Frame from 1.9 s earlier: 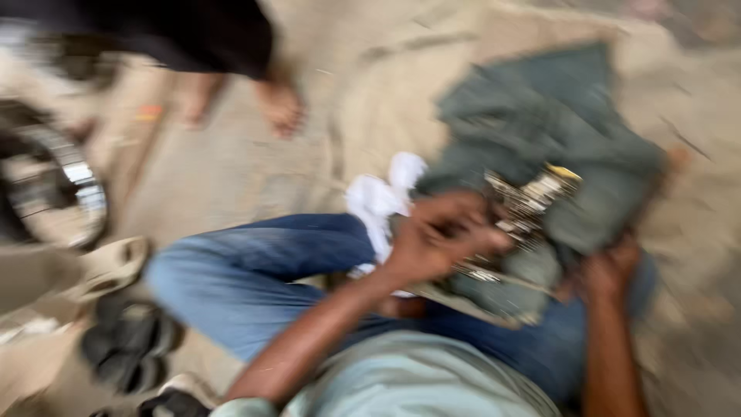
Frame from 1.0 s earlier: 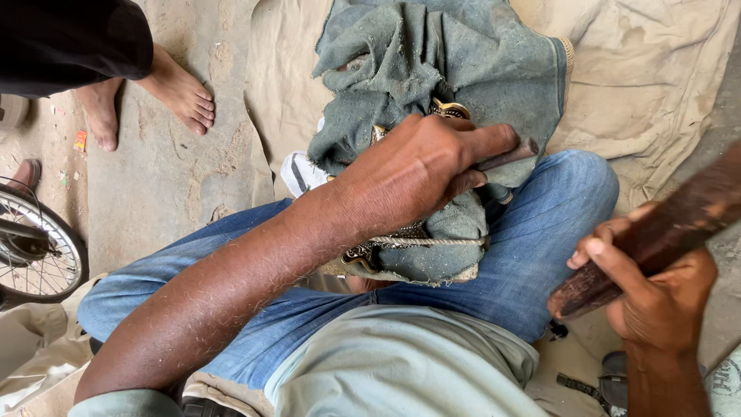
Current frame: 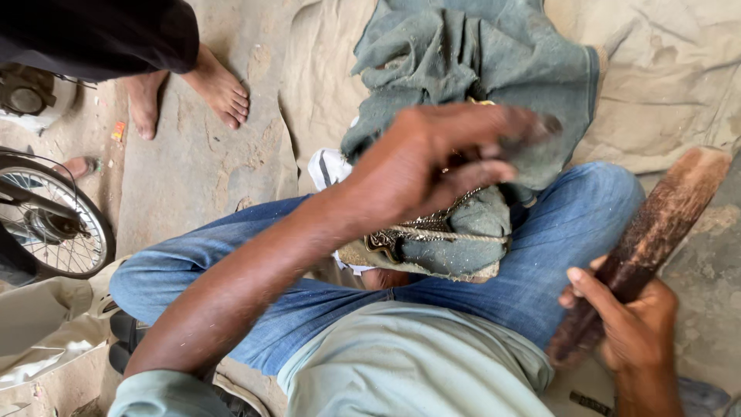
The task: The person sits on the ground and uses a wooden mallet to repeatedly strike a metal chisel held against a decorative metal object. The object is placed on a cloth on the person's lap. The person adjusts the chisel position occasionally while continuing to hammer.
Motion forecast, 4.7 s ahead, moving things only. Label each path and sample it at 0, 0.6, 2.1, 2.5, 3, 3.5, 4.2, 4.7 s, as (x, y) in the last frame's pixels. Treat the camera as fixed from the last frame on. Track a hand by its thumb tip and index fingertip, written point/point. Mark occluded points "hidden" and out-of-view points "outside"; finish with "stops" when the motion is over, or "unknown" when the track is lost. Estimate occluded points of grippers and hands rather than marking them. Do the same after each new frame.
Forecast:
wooden mallet stick: (640, 253) (592, 270) (619, 230) (619, 227) (637, 207) (593, 214) (676, 244) (670, 278)
metal chisel: (523, 139) (489, 155) (516, 189) stops
left hand: (523, 166)/(553, 124) (492, 181)/(512, 140) (490, 205)/(523, 171) (492, 209)/(520, 177) (499, 206)/(535, 171) (496, 206)/(523, 176) (503, 204)/(539, 175) (499, 204)/(536, 174)
right hand: (578, 276)/(589, 268) (561, 275)/(566, 265) (632, 278)/(653, 257) (628, 271)/(654, 257) (593, 254)/(613, 227) (592, 259)/(610, 246) (599, 273)/(627, 255) (597, 271)/(635, 248)

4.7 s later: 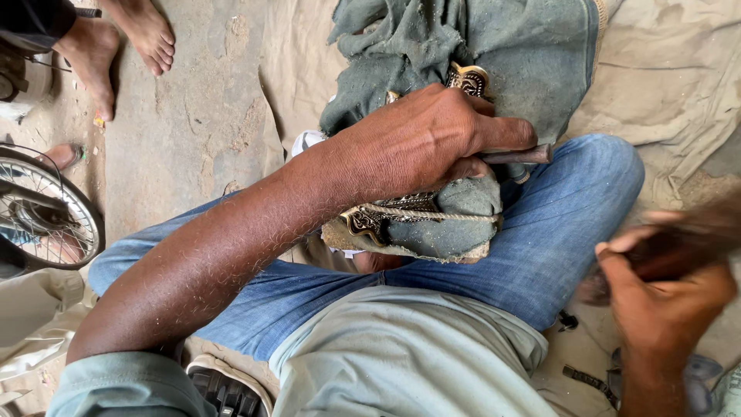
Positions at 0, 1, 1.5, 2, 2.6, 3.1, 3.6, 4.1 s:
wooden mallet stick: (677, 246) (682, 230) (604, 202) (693, 237) (669, 266) (681, 273) (683, 251) (691, 271)
metal chisel: (509, 156) (510, 157) (509, 162) (507, 164) (469, 130) (497, 156) stops
left hand: (494, 171)/(535, 136) (493, 166)/(537, 133) (485, 184)/(534, 138) (486, 193)/(535, 149) (465, 163)/(476, 118) (467, 171)/(503, 141) (477, 170)/(511, 127) (476, 168)/(509, 127)
right hand: (599, 242)/(640, 215) (595, 240)/(626, 219) (601, 247)/(619, 226) (597, 250)/(622, 232) (594, 268)/(617, 258) (594, 265)/(642, 233) (596, 256)/(621, 249) (601, 268)/(593, 256)

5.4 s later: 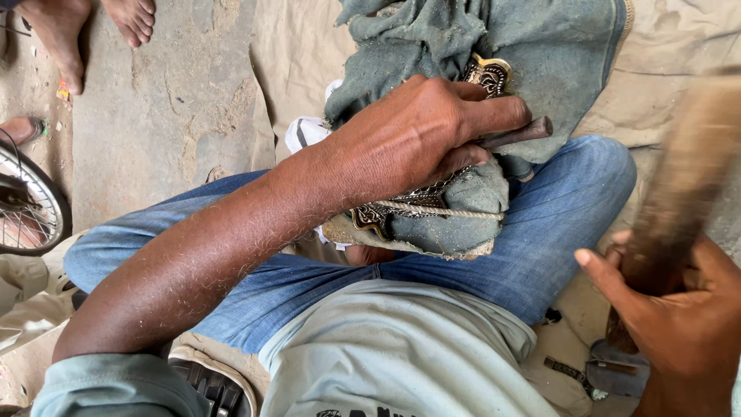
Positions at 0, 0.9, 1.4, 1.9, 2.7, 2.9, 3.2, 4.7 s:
wooden mallet stick: (677, 203) (617, 242) (652, 280) (643, 199) (594, 197) (609, 190) (590, 177) (687, 206)
metal chisel: (514, 136) (461, 151) (492, 142) (499, 164) (498, 163) (503, 160) (498, 159) (497, 162)
left hand: (490, 162)/(521, 116) (451, 182)/(469, 143) (477, 173)/(489, 129) (478, 183)/(505, 149) (473, 181)/(505, 150) (468, 184)/(497, 152) (476, 179)/(505, 142) (473, 183)/(499, 148)
right hand: (590, 259)/(618, 255) (593, 268)/(599, 248) (565, 279)/(598, 273) (615, 262)/(640, 254) (602, 251)/(644, 218) (605, 240)/(639, 220) (605, 242)/(626, 210) (610, 236)/(637, 219)

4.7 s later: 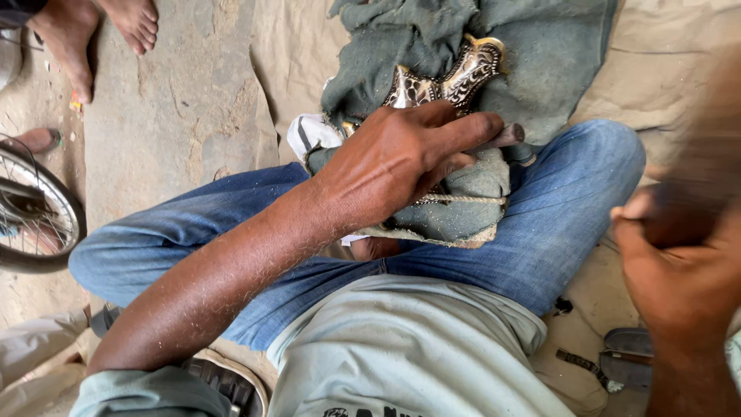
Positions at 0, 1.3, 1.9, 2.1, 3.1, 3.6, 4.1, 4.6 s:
wooden mallet stick: (700, 180) (600, 150) (595, 160) (678, 190) (699, 161) (600, 181) (684, 214) (686, 245)
left hand: (472, 163)/(498, 125) (470, 168)/(502, 131) (472, 165)/(513, 127) (473, 165)/(510, 125) (473, 163)/(514, 119) (469, 162)/(504, 130) (474, 162)/(510, 128) (475, 155)/(509, 122)
right hand: (620, 216)/(647, 196) (597, 213)/(616, 182) (598, 213)/(629, 180) (611, 219)/(646, 183) (608, 224)/(628, 211) (601, 222)/(630, 188) (600, 223)/(624, 201) (620, 223)/(665, 206)

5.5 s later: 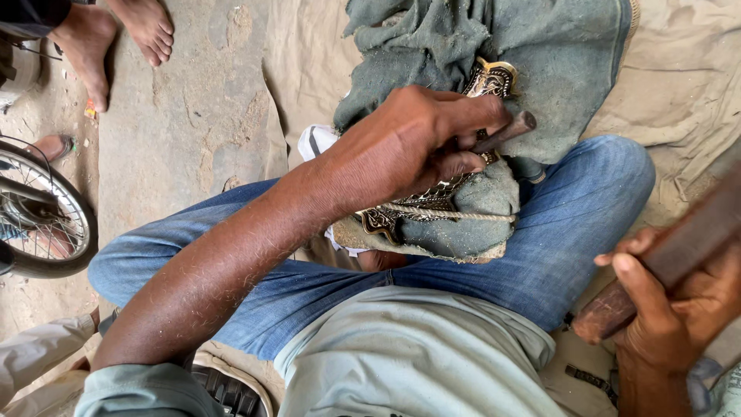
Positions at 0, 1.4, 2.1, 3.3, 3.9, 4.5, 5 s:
wooden mallet stick: (677, 253) (675, 210) (614, 215) (691, 254) (692, 269) (630, 226) (627, 164)
metal chisel: (500, 136) (513, 162) (509, 163) (516, 157) (514, 156) (513, 160) (396, 87)
left hand: (477, 167)/(497, 123) (486, 168)/(538, 145) (480, 159)/(527, 144) (496, 171)/(536, 133) (493, 172)/(537, 134) (495, 173)/(526, 143) (415, 133)/(404, 93)
right hand: (619, 258)/(665, 240) (593, 257)/(616, 261) (584, 264)/(611, 253) (603, 255)/(626, 262) (616, 255)/(645, 252) (595, 269)/(624, 270) (542, 229)/(557, 202)

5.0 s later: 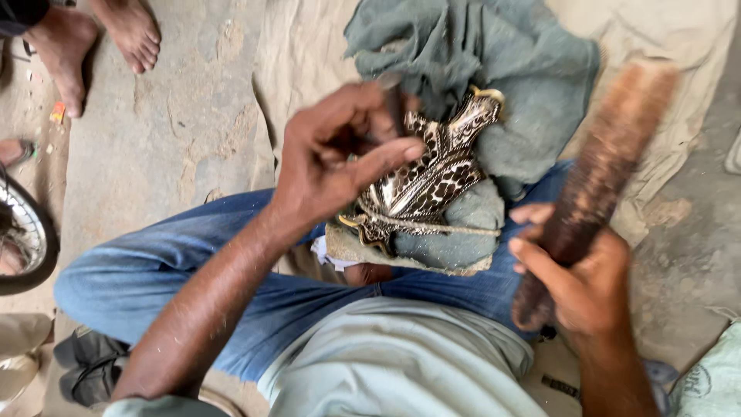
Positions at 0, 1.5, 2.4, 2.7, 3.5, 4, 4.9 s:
wooden mallet stick: (594, 185) (701, 264) (531, 131) (539, 91) (631, 153) (690, 186) (691, 149)
metal chisel: (394, 110) (484, 162) (376, 175) (388, 184) (385, 100) (441, 99) (458, 122)
engraved black and gold metal vase: (426, 168) (426, 168) (431, 171) (424, 164) (371, 156) stops
left hand: (411, 152)/(401, 116) (466, 188)/(482, 150) (400, 194)/(389, 166) (408, 202)/(393, 193) (401, 136)/(392, 97) (440, 137)/(444, 96) (450, 155)/(474, 100)
right hand: (521, 243)/(535, 218) (637, 266)/(656, 271) (493, 204)/(512, 166) (483, 177)/(517, 144) (520, 212)/(545, 186) (603, 221)/(648, 181) (696, 216)/(703, 225)

